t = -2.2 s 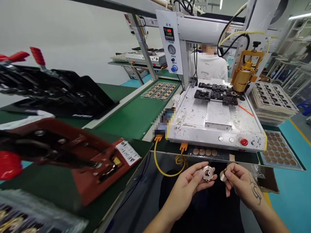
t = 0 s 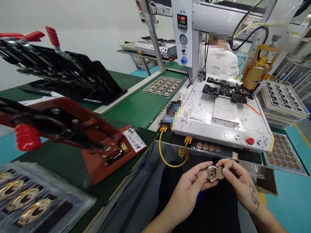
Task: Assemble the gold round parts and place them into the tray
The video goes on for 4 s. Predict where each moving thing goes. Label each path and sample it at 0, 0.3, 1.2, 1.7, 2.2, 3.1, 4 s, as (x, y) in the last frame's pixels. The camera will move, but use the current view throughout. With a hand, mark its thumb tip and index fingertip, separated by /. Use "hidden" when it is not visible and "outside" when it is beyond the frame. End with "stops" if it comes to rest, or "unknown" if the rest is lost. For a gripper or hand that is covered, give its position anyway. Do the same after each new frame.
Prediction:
gold round ring housing: (212, 173) (213, 173) (213, 171) (206, 164) (188, 172) (147, 145) (111, 155)
small gold disc: (220, 173) (214, 174) (213, 171) (206, 164) (189, 172) (147, 145) (111, 155)
small brown pad: hidden hidden outside outside outside hidden (71, 174)
left hand: (210, 171)/(214, 164) (211, 173)/(216, 164) (215, 176)/(217, 166) (205, 170)/(202, 155) (189, 173)/(190, 174) unknown
right hand: (223, 169)/(224, 176) (217, 171)/(219, 178) (217, 172)/(221, 179) (208, 164)/(209, 166) (192, 178)/(182, 167) (150, 152)/(143, 142) (109, 160)/(109, 155)

